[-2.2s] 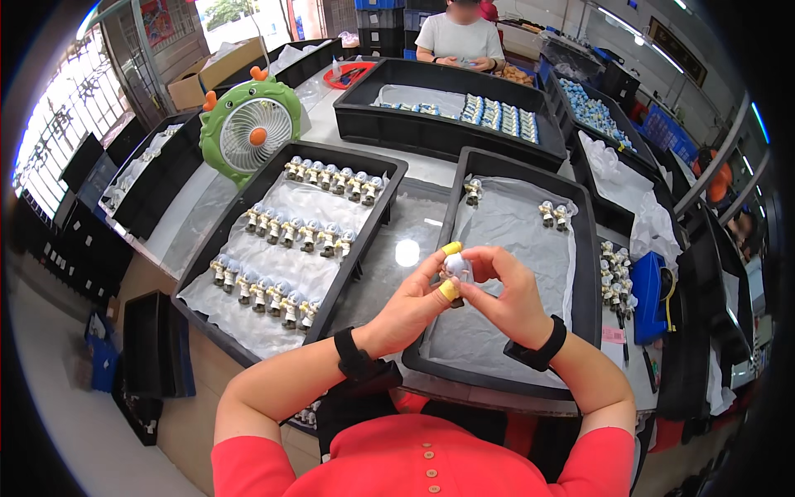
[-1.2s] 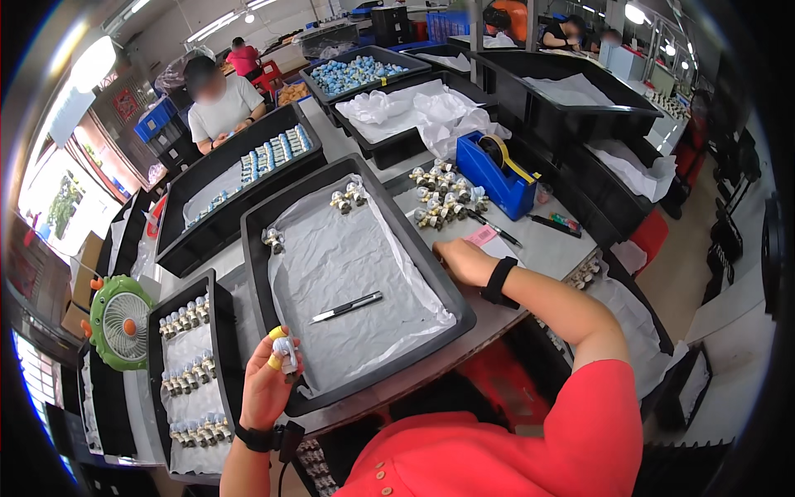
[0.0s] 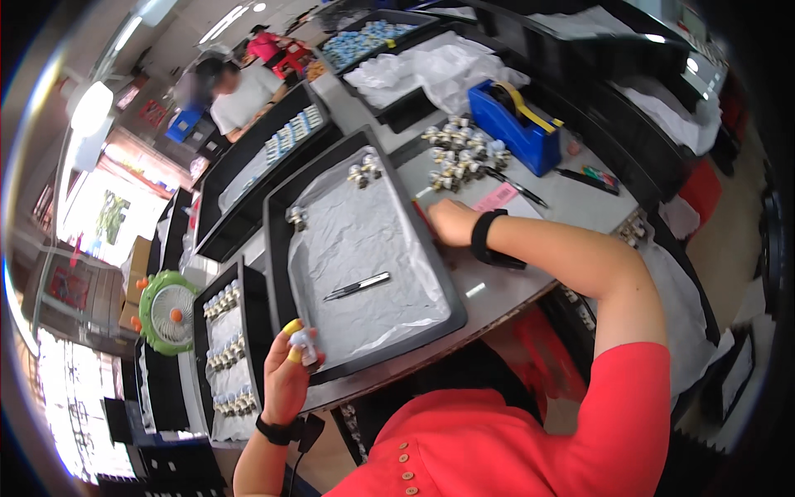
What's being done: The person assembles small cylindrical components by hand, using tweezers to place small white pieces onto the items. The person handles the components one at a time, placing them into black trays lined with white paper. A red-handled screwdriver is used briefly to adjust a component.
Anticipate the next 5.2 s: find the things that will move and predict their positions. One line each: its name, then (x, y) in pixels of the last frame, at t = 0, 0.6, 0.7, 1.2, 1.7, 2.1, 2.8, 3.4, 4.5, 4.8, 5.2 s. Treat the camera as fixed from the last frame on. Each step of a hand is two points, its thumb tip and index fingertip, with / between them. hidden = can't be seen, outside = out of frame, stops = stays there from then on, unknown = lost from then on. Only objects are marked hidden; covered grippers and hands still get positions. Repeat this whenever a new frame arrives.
small white figurine with pale blue hair: (304, 347) (298, 322) (298, 322) (295, 328) (293, 327) (287, 327) (302, 316) (281, 306) (286, 305) (296, 306) (283, 299)
thin red-handled brush: (422, 216) (443, 169) (424, 121) (208, 315) (217, 304) (215, 272) hidden hidden hidden hidden hidden
left hand: (297, 343)/(301, 320) (284, 315)/(297, 298) (286, 315)/(299, 296) (283, 321)/(300, 305) (280, 318)/(298, 304) (272, 319)/(290, 303) (308, 321)/(298, 288) (285, 317)/(275, 285) (276, 308)/(276, 286) (300, 305)/(286, 280) (283, 304)/(274, 279)
right hand: (439, 226)/(441, 222) (480, 179)/(487, 180) (454, 140)/(459, 142) (265, 304)/(262, 299) (272, 290)/(268, 287) (268, 250)/(267, 248) (433, 186)/(430, 176) (300, 324)/(269, 297) (305, 323)/(279, 291) (320, 320)/(287, 299) (320, 311)/(283, 280)

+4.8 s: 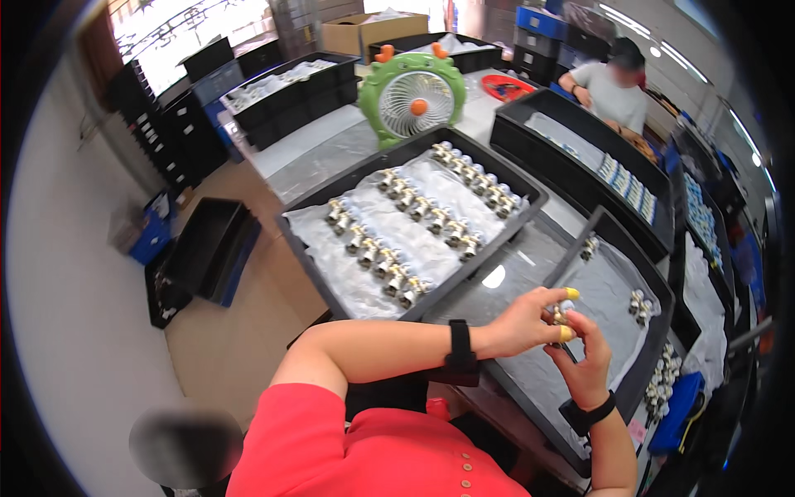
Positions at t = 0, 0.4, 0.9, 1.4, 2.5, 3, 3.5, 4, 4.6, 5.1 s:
small white figurine with pale blue hair: (559, 319) (567, 308) (424, 232) (371, 296) (369, 300) (378, 296) (380, 296) (459, 313) (451, 342) hidden
crumpled white tissue paper sheet: (708, 352) (708, 352) (708, 352) (708, 352) (708, 352) (712, 339) (720, 295) (702, 262) (567, 364) (564, 364)
left hand: (569, 332)/(574, 294) (572, 318)/(580, 286) (435, 243)/(442, 216) (378, 305)/(384, 272) (376, 311)/(382, 280) (379, 307)/(382, 277) (386, 308)/(387, 275) (464, 324)/(483, 296) (462, 340)/(479, 328) (528, 345)/(500, 349)
right hand: (550, 350)/(572, 315) (560, 347)/(586, 302) (574, 337)/(589, 303) (547, 347)/(549, 330) (671, 343)/(674, 337) (716, 358)/(726, 349) (747, 277)/(765, 260) (676, 216)/(704, 183) (488, 398)/(477, 390) (496, 405)/(475, 398)

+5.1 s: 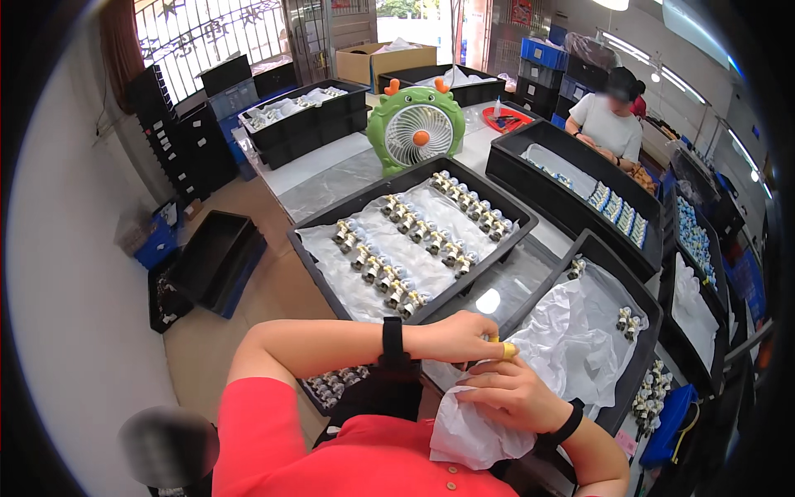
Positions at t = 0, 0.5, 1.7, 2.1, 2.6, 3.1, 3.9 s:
crumpled white tissue paper sheet: (540, 360) (538, 360) (546, 346) stops
left hand: (511, 351)/(486, 356) (510, 349)/(500, 339) (537, 357)/(522, 339) stops

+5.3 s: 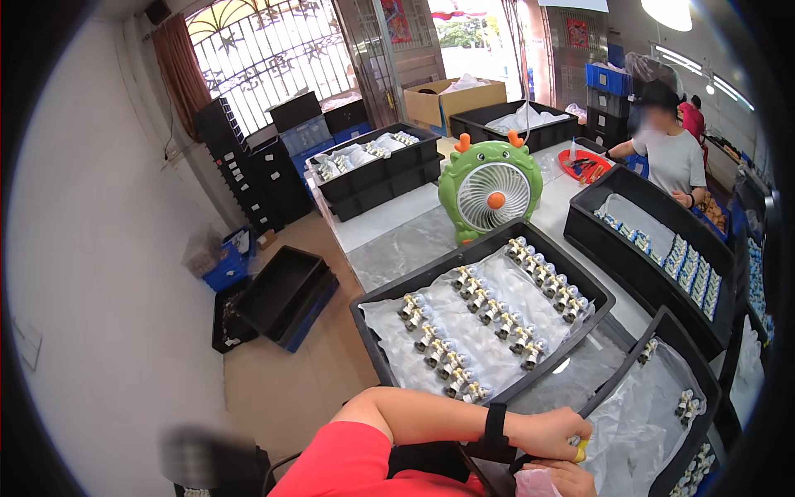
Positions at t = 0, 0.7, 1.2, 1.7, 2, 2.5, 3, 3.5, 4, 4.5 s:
small white figurine with pale blue hair: hidden hidden hidden (333, 437) (352, 386) hidden hidden hidden hidden hidden
crumpled white tissue paper sheet: (602, 457) (589, 467) (596, 456) (603, 495) (602, 490) (596, 469) stops
left hand: (577, 456)/(575, 447) (585, 452)/(578, 446) (537, 424)/(528, 418) (341, 423)/(342, 427) (367, 398)/(356, 392) (424, 410)/(429, 392) (418, 402)/(424, 397) (438, 376)/(439, 371) (443, 375)/(446, 370) (443, 373)/(448, 369)
right hand: outside/(533, 475) (542, 487)/(542, 474) (551, 472)/(551, 453) (596, 488)/(597, 483) outside/(575, 495) outside/(571, 489) outside/(576, 491) outside/(581, 488) (581, 491)/(587, 490) outside/(577, 490)

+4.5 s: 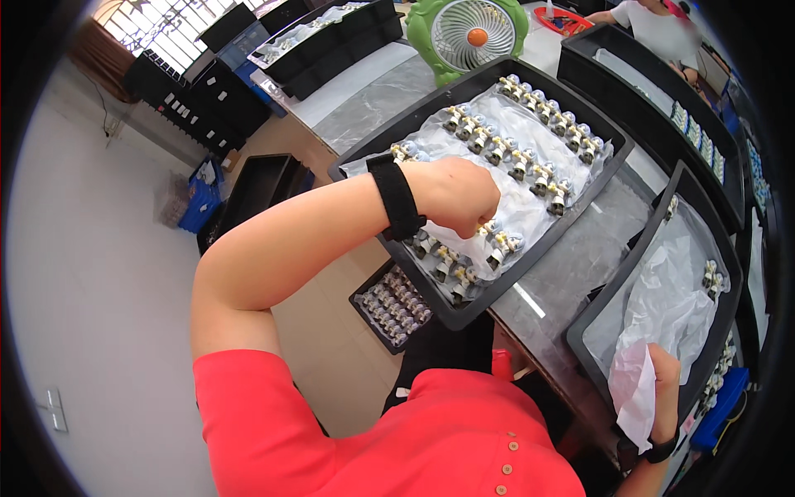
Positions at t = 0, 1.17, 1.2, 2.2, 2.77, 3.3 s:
small white figurine with pale blue hair: hidden (444, 260) (439, 257) (465, 278) (475, 288) hidden
crumpled white tissue paper sheet: (646, 335) (661, 348) (660, 349) (665, 326) (695, 370) (711, 414)
left hand: (460, 228)/(464, 223) (472, 232)/(481, 238) (464, 229)/(474, 234) (484, 254)/(492, 275) (497, 260)/(503, 264) (678, 463)/(700, 416)
right hand: (623, 377)/(632, 365) (622, 384)/(635, 364) (621, 382)/(634, 363) (641, 341)/(646, 332) (707, 380)/(701, 369) (697, 446)/(717, 418)

